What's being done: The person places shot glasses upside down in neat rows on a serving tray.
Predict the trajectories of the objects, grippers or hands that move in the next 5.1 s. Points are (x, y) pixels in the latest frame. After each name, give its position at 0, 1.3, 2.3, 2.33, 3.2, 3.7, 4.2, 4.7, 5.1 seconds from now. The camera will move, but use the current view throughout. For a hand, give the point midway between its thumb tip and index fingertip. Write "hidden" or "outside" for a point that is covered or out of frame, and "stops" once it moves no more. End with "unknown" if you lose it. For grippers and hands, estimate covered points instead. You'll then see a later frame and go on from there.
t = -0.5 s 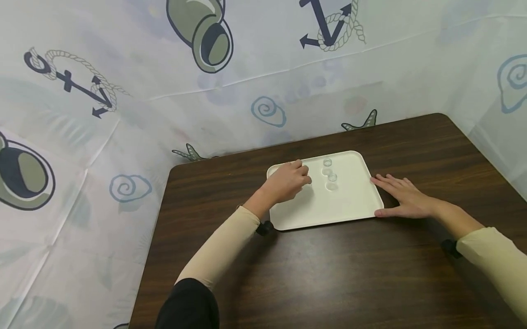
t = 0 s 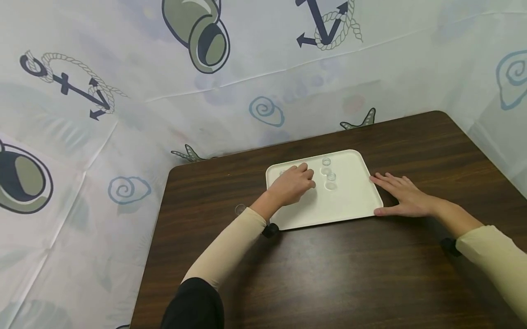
clear shot glass: (240, 210) (240, 210) (241, 212) (241, 212) (238, 212) (228, 195) (256, 190) (274, 189) hidden
left hand: (301, 187) (280, 171) (239, 211) (239, 211) (234, 211) (227, 196) (253, 191) (269, 190) (275, 192)

